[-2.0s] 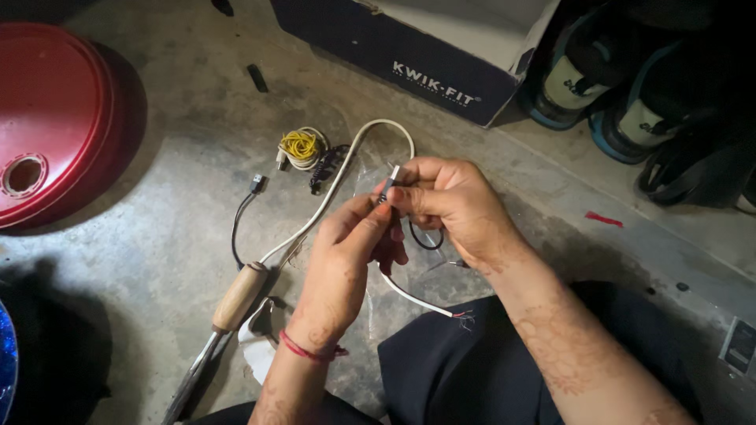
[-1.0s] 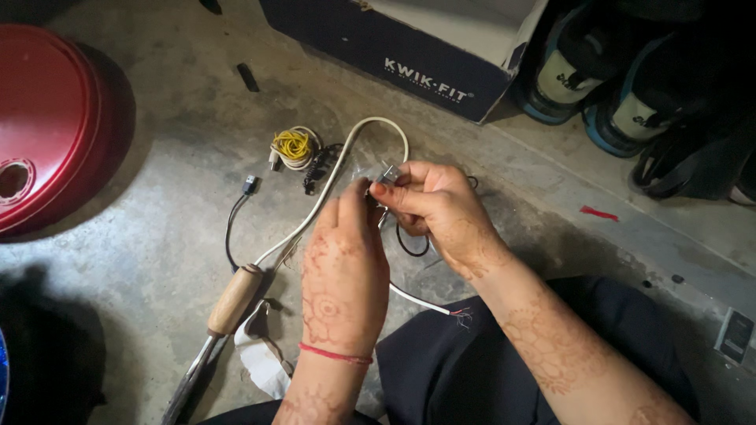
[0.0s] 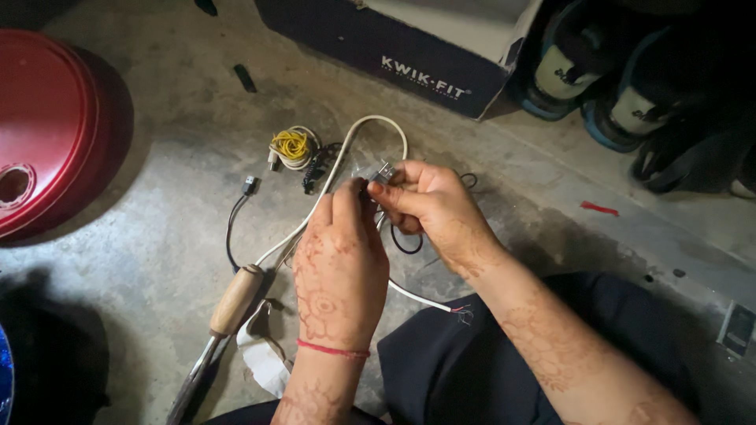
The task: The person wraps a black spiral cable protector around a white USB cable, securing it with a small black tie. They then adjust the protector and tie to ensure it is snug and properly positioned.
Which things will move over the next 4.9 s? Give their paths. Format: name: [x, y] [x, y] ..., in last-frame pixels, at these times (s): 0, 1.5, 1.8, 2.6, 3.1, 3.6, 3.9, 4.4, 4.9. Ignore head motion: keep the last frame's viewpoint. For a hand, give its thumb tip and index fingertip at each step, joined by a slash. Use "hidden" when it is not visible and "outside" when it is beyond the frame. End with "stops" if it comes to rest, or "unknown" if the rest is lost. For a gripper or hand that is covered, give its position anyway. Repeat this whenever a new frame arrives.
black USB cable with spiral wrap: [370, 190] [372, 191] [371, 192] [381, 196] [374, 190] [355, 207] [368, 196] [368, 192] [368, 188]
left hand: [368, 208]/[359, 182] [370, 211]/[359, 184] [370, 212]/[363, 185] [390, 205]/[374, 171] [377, 199]/[381, 172] [375, 194]/[377, 189] [352, 195]/[379, 207] [352, 191]/[386, 204] [354, 192]/[343, 173]
right hand: [377, 185]/[376, 190] [373, 193]/[383, 203] [372, 197]/[380, 203] [404, 197]/[397, 191] [395, 197]/[383, 190] [383, 207]/[376, 205] [377, 210]/[360, 182] [383, 211]/[352, 185] [373, 191]/[374, 199]

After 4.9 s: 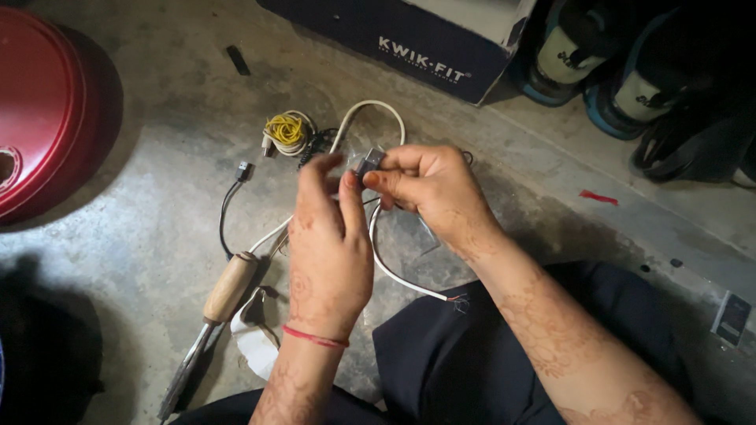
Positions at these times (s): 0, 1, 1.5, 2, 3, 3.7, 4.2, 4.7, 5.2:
black USB cable with spiral wrap: [365, 171] [362, 177] [358, 173] [361, 168] [355, 180] [355, 188] [354, 181] [356, 178] [360, 181]
left hand: [350, 174]/[339, 156] [364, 187]/[345, 169] [363, 182]/[352, 166] [362, 181]/[357, 162] [367, 187]/[351, 182] [372, 193]/[351, 171] [366, 194]/[353, 171] [361, 187]/[348, 164] [363, 193]/[360, 173]
right hand: [370, 175]/[370, 184] [373, 177]/[376, 181] [383, 177]/[377, 172] [379, 174]/[358, 146] [369, 176]/[360, 171] [368, 176]/[367, 174] [376, 176]/[369, 162] [372, 176]/[369, 172] [375, 180]/[376, 174]

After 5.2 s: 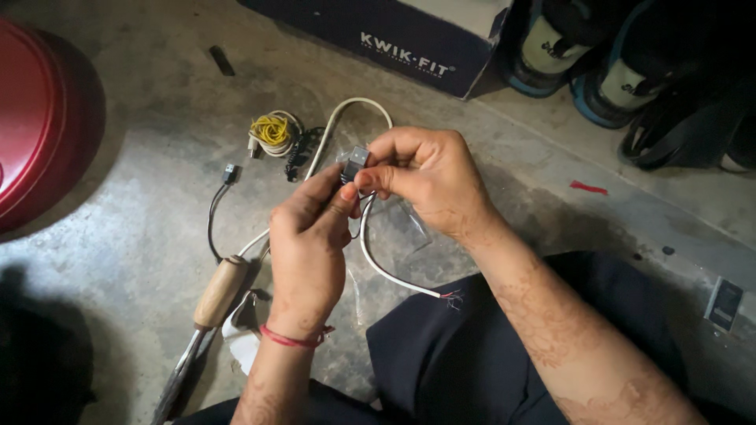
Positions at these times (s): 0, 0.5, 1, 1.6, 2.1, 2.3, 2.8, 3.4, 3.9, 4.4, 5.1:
black USB cable with spiral wrap: [348, 176] [344, 175] [346, 174] [340, 181] [328, 186] [325, 183] [324, 187] [335, 207] [348, 182] [342, 181] [327, 174]
left hand: [352, 188]/[349, 168] [352, 188]/[338, 155] [345, 197]/[333, 164] [347, 190]/[336, 169] [341, 189]/[329, 171] [344, 172]/[335, 171] [349, 178]/[351, 173] [383, 189]/[349, 166] [364, 202]/[339, 153] [357, 193]/[337, 164] [332, 184]/[320, 168]
right hand: [363, 175]/[364, 169] [360, 171]/[354, 159] [355, 175]/[362, 176] [351, 189]/[353, 174] [343, 182]/[342, 191] [348, 186]/[344, 185] [347, 186]/[314, 145] [353, 192]/[336, 173] [358, 166]/[359, 169] [355, 166]/[353, 175] [348, 185]/[354, 188]

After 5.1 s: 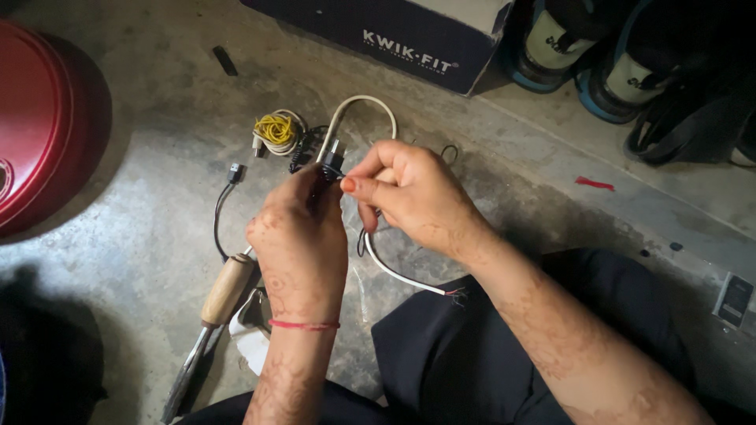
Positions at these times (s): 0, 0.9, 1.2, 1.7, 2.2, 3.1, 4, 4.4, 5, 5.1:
left hand: [333, 183]/[320, 168] [339, 184]/[330, 155] [351, 191]/[344, 156] [348, 184]/[334, 152] [349, 182]/[327, 142] [338, 181]/[293, 136] [330, 175]/[316, 185] [336, 191]/[331, 203] [349, 192]/[352, 191] [352, 190]/[355, 189]
right hand: [349, 184]/[355, 187] [368, 188]/[365, 187] [363, 196]/[353, 185] [367, 174]/[354, 145] [371, 167]/[359, 140] [369, 170]/[365, 153] [354, 182]/[358, 169] [357, 177]/[356, 169] [360, 175]/[351, 173] [358, 172]/[351, 177]

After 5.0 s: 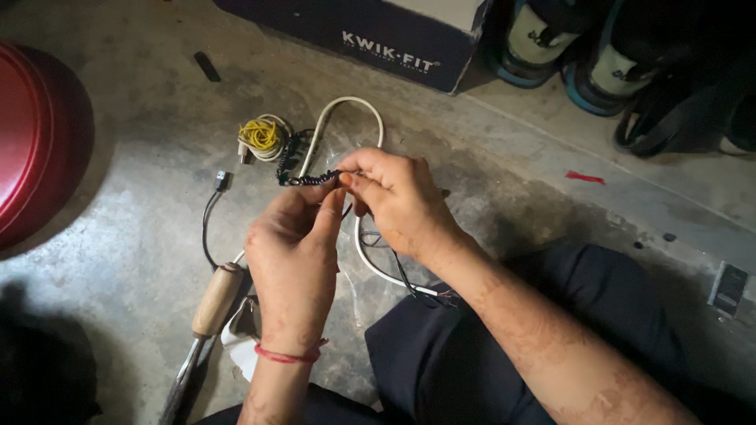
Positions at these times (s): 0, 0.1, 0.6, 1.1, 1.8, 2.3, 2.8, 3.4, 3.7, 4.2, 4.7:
black USB cable with spiral wrap: [315, 179] [316, 179] [322, 171] [334, 173] [312, 172] [307, 170] [321, 175] [325, 183] [314, 174] [297, 171] [306, 170]
left hand: [335, 195]/[338, 194] [338, 193]/[341, 192] [343, 190]/[343, 198] [352, 187]/[321, 161] [323, 182]/[322, 191] [326, 181]/[327, 181] [340, 193]/[343, 188] [349, 207]/[350, 183] [337, 186]/[342, 192] [314, 174]/[319, 207] [328, 178]/[334, 204]
right hand: [346, 177]/[339, 175] [345, 174]/[338, 179] [355, 163]/[347, 174] [369, 160]/[366, 181] [339, 187]/[335, 159] [343, 180]/[344, 174] [364, 178]/[362, 214] [360, 182]/[382, 209] [346, 170]/[336, 196] [337, 188]/[333, 161] [343, 186]/[340, 167]

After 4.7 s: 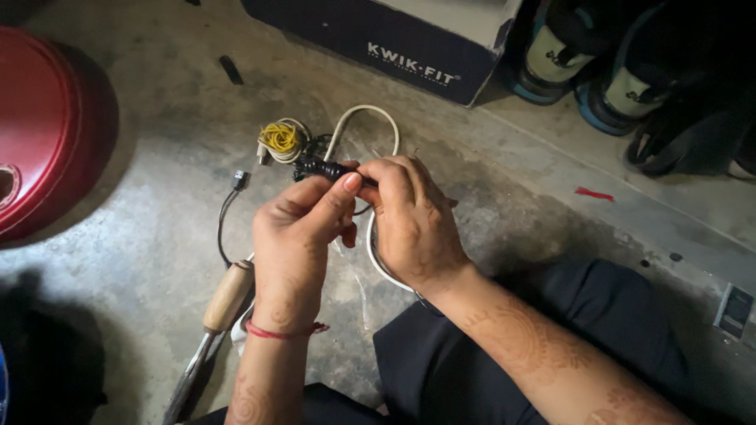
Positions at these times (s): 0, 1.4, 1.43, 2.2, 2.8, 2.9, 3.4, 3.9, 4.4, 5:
black USB cable with spiral wrap: [327, 170] [332, 172] [331, 172] [332, 173] [340, 179] [340, 179] [326, 174] [317, 180] [335, 179] [328, 175]
left hand: [349, 179]/[353, 205] [350, 182]/[352, 210] [350, 182]/[352, 210] [348, 182]/[350, 208] [359, 189]/[365, 209] [361, 191]/[366, 210] [345, 184]/[352, 196] [332, 183]/[344, 200] [352, 200]/[350, 201] [344, 193]/[350, 197]
right hand: [363, 188]/[362, 168] [369, 189]/[366, 182] [370, 189]/[367, 181] [360, 180]/[359, 197] [376, 188]/[386, 212] [378, 190]/[389, 210] [356, 190]/[349, 192] [347, 209]/[341, 174] [377, 188]/[362, 169] [356, 188]/[353, 168]

